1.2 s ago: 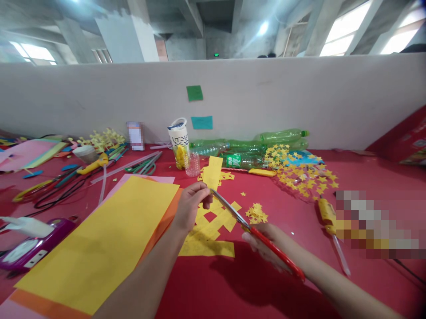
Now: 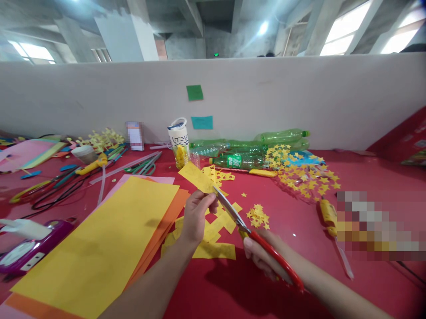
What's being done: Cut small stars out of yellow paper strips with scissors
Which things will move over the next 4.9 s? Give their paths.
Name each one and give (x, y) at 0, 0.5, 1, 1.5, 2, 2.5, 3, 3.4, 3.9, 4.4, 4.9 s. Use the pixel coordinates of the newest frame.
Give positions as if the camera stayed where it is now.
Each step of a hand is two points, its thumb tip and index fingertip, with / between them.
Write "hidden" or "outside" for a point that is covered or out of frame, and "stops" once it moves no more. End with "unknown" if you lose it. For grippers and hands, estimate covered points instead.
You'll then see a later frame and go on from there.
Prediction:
yellow paper strip: (198, 178) (198, 178) (206, 174) (224, 177) (222, 170) (226, 175) (225, 177) (229, 181) (233, 185) (234, 189) (234, 190)
left hand: (214, 195)/(216, 199) (214, 195)/(216, 201) (211, 193)/(213, 199) (209, 191)/(211, 195) (211, 192)/(213, 195) (209, 194)/(210, 195) (206, 192)/(208, 195) (208, 188)/(210, 193) (212, 189)/(213, 194) stops
right hand: (243, 237)/(252, 256) (242, 235)/(250, 259) (240, 238)/(253, 256) (242, 243)/(255, 255) (239, 239)/(256, 252) (242, 236)/(256, 252) (239, 237)/(257, 252) (238, 238)/(256, 253) (240, 234)/(259, 248) stops

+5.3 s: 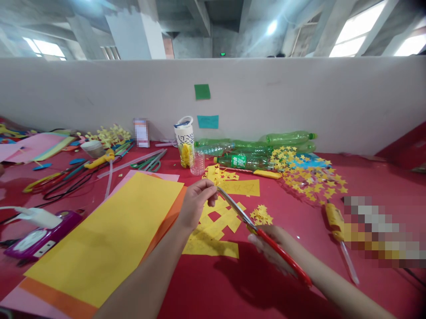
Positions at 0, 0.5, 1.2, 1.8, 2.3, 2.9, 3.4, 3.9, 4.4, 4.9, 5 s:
red-handled scissors: (260, 232) (259, 232) (259, 233) (259, 233) (271, 212) (303, 201) (311, 196) (294, 204) (269, 217) (264, 227) (264, 227)
yellow paper strip: (240, 188) (238, 187) (228, 173) (229, 174) (232, 213) (271, 208) (277, 204) (265, 217) (224, 182) (214, 176) (215, 176)
left hand: (216, 187)/(217, 194) (215, 188)/(216, 194) (219, 191)/(218, 197) (220, 193)/(221, 197) (229, 203)/(228, 209) (259, 224)/(256, 230) (260, 220)/(254, 224) (262, 219)/(258, 224) (224, 190)/(223, 194) (215, 185)/(214, 190) (215, 185)/(214, 190)
right hand: (244, 240)/(264, 250) (245, 237)/(263, 250) (245, 236)/(260, 253) (245, 240)/(260, 254) (256, 216)/(261, 233) (276, 203)/(282, 207) (283, 196)/(287, 200) (268, 210)/(275, 212) (258, 224)/(267, 230) (254, 236)/(269, 241) (254, 236)/(269, 242)

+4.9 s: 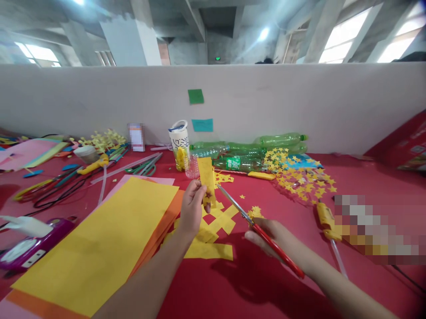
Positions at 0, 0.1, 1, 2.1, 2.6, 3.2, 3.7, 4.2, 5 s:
yellow paper strip: (207, 179) (208, 179) (219, 183) (220, 184) (220, 183) (210, 187) (209, 187) (216, 180) (224, 183)
left hand: (207, 187)/(207, 193) (208, 188)/(207, 193) (216, 192)/(215, 198) (216, 192)/(214, 198) (215, 192)/(215, 198) (219, 196)/(220, 204) (218, 197)/(219, 203) (213, 191)/(214, 193) (212, 189)/(213, 191)
right hand: (247, 237)/(261, 242) (247, 237)/(262, 242) (247, 233)/(253, 251) (245, 231)/(256, 250) (244, 230)/(258, 249) (244, 232)/(252, 251) (243, 231)/(254, 251) (242, 231)/(257, 249) (241, 233)/(257, 247)

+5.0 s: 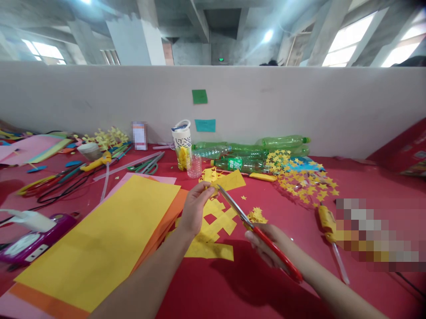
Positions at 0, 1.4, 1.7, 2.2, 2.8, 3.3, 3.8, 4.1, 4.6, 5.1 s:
left hand: (214, 189)/(216, 191) (213, 189)/(216, 195) (212, 189)/(216, 195) (212, 189)/(216, 194) (218, 193)/(219, 198) (217, 192)/(219, 198) (211, 188)/(213, 190) (229, 205)/(228, 204) (213, 189)/(218, 200) (211, 189)/(215, 197)
right hand: (243, 233)/(258, 248) (244, 233)/(256, 253) (243, 235)/(258, 253) (243, 236)/(257, 252) (244, 235)/(253, 252) (243, 234)/(254, 252) (246, 231)/(256, 250) (250, 228)/(254, 249) (240, 238)/(252, 249) (241, 238)/(257, 251)

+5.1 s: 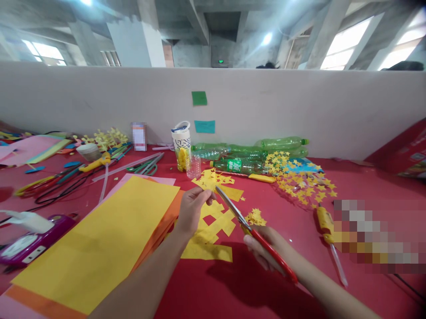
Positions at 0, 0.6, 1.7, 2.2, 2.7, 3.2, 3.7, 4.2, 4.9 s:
left hand: (210, 190)/(214, 198) (208, 188)/(211, 198) (212, 190)/(213, 203) (212, 190)/(214, 202) (212, 191)/(214, 202) (212, 191)/(214, 202) (213, 193)/(217, 203) (216, 196)/(219, 208) (216, 195)/(219, 207)

